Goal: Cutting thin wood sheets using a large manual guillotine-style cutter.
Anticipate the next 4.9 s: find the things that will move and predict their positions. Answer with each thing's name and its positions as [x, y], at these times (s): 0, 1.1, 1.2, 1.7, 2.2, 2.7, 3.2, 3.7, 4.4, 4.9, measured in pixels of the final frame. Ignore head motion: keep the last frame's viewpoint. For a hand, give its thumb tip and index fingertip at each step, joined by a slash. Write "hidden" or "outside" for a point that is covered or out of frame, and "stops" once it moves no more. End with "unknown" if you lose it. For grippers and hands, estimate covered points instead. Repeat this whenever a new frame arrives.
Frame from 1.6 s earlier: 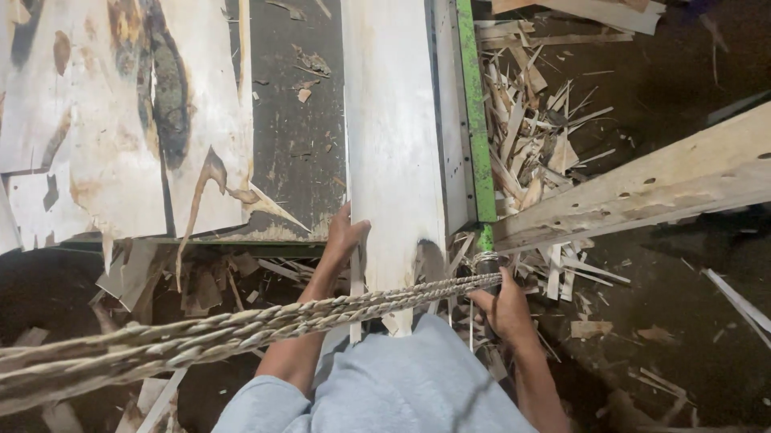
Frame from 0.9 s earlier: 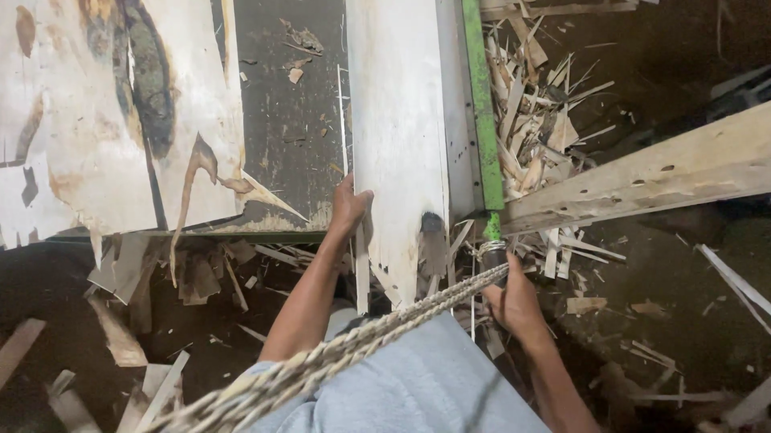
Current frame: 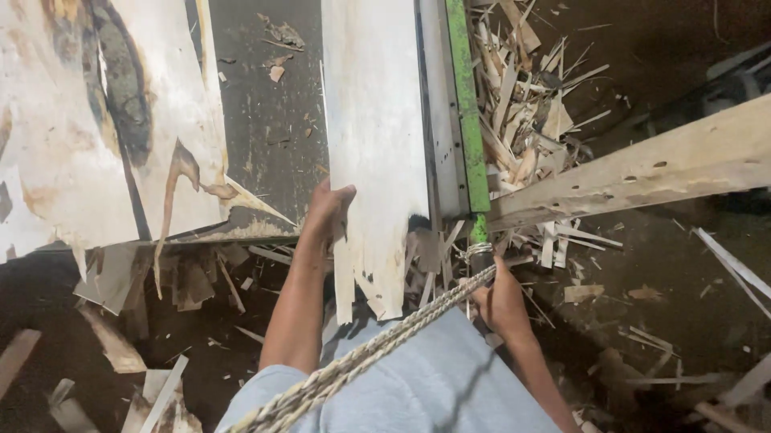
green cutter blade arm with black handle: [469, 124] [475, 115] [475, 113] [472, 110] [471, 104] [473, 104] [471, 108] [473, 132] [473, 108] [473, 99]
long pale veneer piece with dark-stained edge: [375, 126] [377, 114] [378, 113] [379, 111] [386, 106] [391, 105] [396, 113] [403, 137] [408, 111] [413, 96]
left hand: [353, 189]/[351, 177] [344, 186]/[349, 183] [341, 171]/[348, 175] [347, 151]/[342, 131] [355, 138]/[351, 146] [352, 98]/[341, 85] [362, 123]/[358, 115] [382, 192]/[379, 176] [396, 184]/[377, 154] [405, 161]/[388, 133]
right hand: [462, 282]/[472, 268] [466, 274]/[475, 258] [467, 272]/[478, 254] [470, 273]/[478, 254] [466, 269]/[475, 251] [468, 268]/[479, 258] [458, 266]/[473, 252] [459, 278]/[472, 265] [470, 281]/[487, 244] [472, 277]/[487, 239]

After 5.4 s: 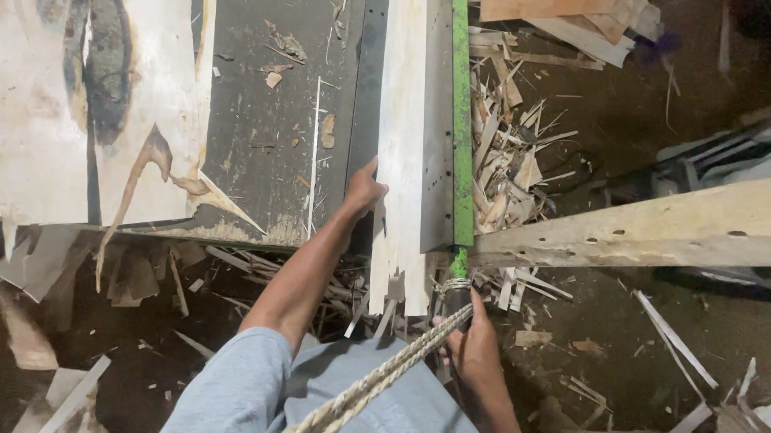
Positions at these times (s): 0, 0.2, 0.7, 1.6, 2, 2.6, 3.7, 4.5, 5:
green cutter blade arm with black handle: [461, 153] [463, 148] [459, 140] [508, 150] [503, 152] [446, 169] [454, 137] stops
long pale veneer piece with dark-stained edge: [402, 135] [403, 134] [402, 134] [404, 136] [408, 141] [405, 150] [388, 174] [372, 146] [359, 129]
left hand: [387, 188]/[374, 155] [387, 188]/[374, 153] [389, 187]/[377, 157] [390, 192]/[382, 162] [395, 189]/[387, 159] [392, 184]/[387, 158] [377, 217]/[376, 206] [357, 223]/[351, 208] [341, 225]/[342, 220]
right hand: [434, 319]/[454, 286] [437, 316]/[457, 285] [435, 313]/[455, 280] [432, 319]/[452, 287] [437, 315]/[462, 279] [425, 310]/[446, 281] [390, 277]/[373, 276] [446, 329]/[440, 320] [482, 305]/[521, 282]

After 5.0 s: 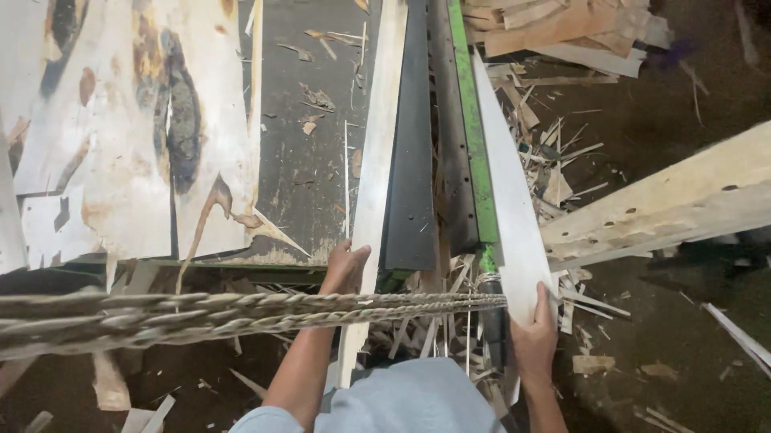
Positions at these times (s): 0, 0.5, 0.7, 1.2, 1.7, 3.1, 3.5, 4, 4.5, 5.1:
green cutter blade arm with black handle: [475, 156] [475, 156] [475, 156] [475, 156] [475, 156] [430, 157] [437, 190] [440, 165] [443, 155] [441, 151]
long pale veneer piece with dark-stained edge: [377, 162] [363, 159] [359, 158] [365, 150] [345, 147] [219, 193] [229, 199] [220, 164] [303, 199] [304, 197]
wide pale veneer strip with notched end: [516, 210] [533, 143] [547, 100] [260, 92] stops
left hand: [367, 246]/[368, 243] [347, 246]/[344, 243] [345, 244]/[346, 241] [354, 230]/[355, 225] [363, 193]/[360, 184] [309, 193]/[307, 195] [317, 199]/[316, 202] [316, 205]/[313, 204] [257, 242]/[252, 242] [295, 222]/[289, 200]
right hand: [503, 308]/[540, 285] [502, 264]/[552, 240] [510, 212]/[568, 186] [386, 169]/[395, 135] [466, 300]/[460, 288] [437, 322]/[460, 286] [439, 325]/[454, 303] [440, 321]/[452, 299] [448, 321]/[455, 301] [443, 317]/[459, 302]

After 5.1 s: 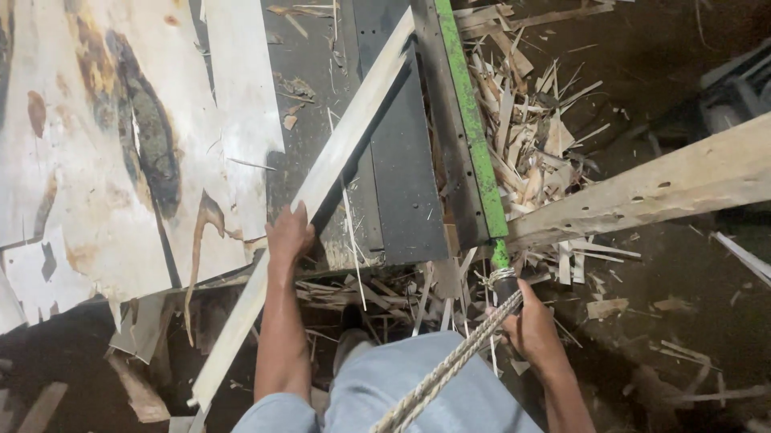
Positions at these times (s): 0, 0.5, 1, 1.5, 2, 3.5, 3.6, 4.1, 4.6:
green cutter blade arm with black handle: [478, 152] [469, 145] [458, 147] [463, 148] [472, 151] [468, 176] [482, 174] [478, 182] [504, 178]
long pale veneer piece with dark-stained edge: [311, 198] [263, 224] [264, 231] [233, 242] [257, 265] [205, 182] [217, 158] [362, 168] [379, 155]
left hand: [306, 228]/[295, 205] [227, 227]/[221, 222] [281, 228]/[291, 230] [282, 224]/[281, 223] [353, 248]/[353, 248] [255, 189]/[248, 181] [257, 177]/[252, 169] [389, 263]/[377, 247] [407, 292]/[389, 258]

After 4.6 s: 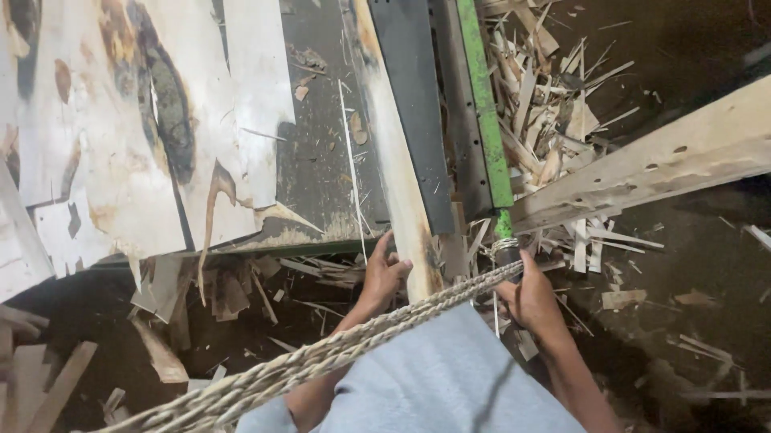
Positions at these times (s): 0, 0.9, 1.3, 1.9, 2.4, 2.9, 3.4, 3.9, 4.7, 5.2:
green cutter blade arm with black handle: [488, 123] [478, 132] [486, 124] [485, 123] [484, 125] [488, 133] [475, 156] [474, 141] [474, 87] [474, 87]
long pale veneer piece with dark-stained edge: [385, 126] [421, 107] [429, 102] [427, 109] [429, 111] [433, 120] [429, 127] [403, 125] [246, 179] outside
left hand: [410, 261]/[394, 229] [431, 182]/[408, 149] [432, 173]/[415, 141] [424, 172]/[414, 145] [431, 182]/[415, 149] [426, 178]/[416, 148] [429, 190]/[415, 157] [400, 258]/[396, 250] [332, 313]/[323, 291] [126, 375]/[98, 369]
right hand: [493, 280]/[501, 262] [488, 277]/[502, 240] [488, 271]/[503, 237] [492, 267]/[508, 232] [488, 269]/[507, 236] [490, 272]/[507, 235] [478, 277]/[490, 258] [482, 272]/[494, 257] [374, 334]/[375, 320] [216, 355]/[215, 347]

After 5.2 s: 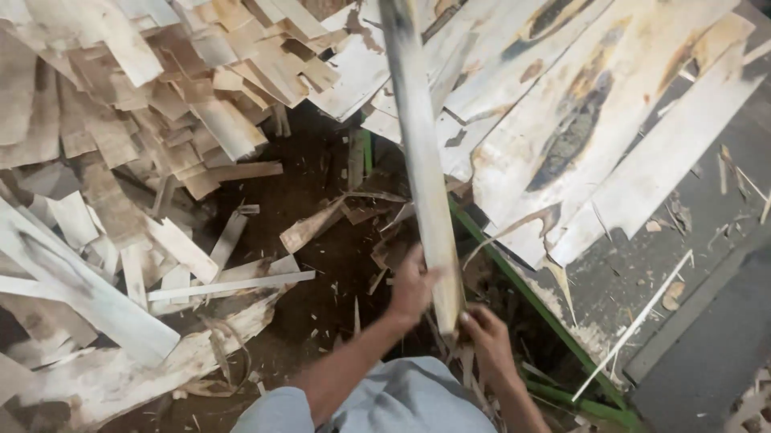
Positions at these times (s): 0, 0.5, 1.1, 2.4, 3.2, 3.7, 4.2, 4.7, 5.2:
wide pale veneer strip with notched end: [669, 162] [669, 162] [669, 162] [680, 258] outside [770, 420] outside outside [768, 403]
left hand: [442, 260]/[428, 233] [405, 264]/[402, 254] [455, 343]/[459, 334] [515, 307]/[510, 306] [641, 430]/[642, 409] outside/[638, 417] [657, 424]/[672, 392] [678, 427]/[697, 402] [670, 426]/[686, 399]
right hand: [463, 311]/[458, 302] [423, 318]/[421, 312] [504, 328]/[521, 320] [545, 378]/[547, 356] outside outside outside outside outside

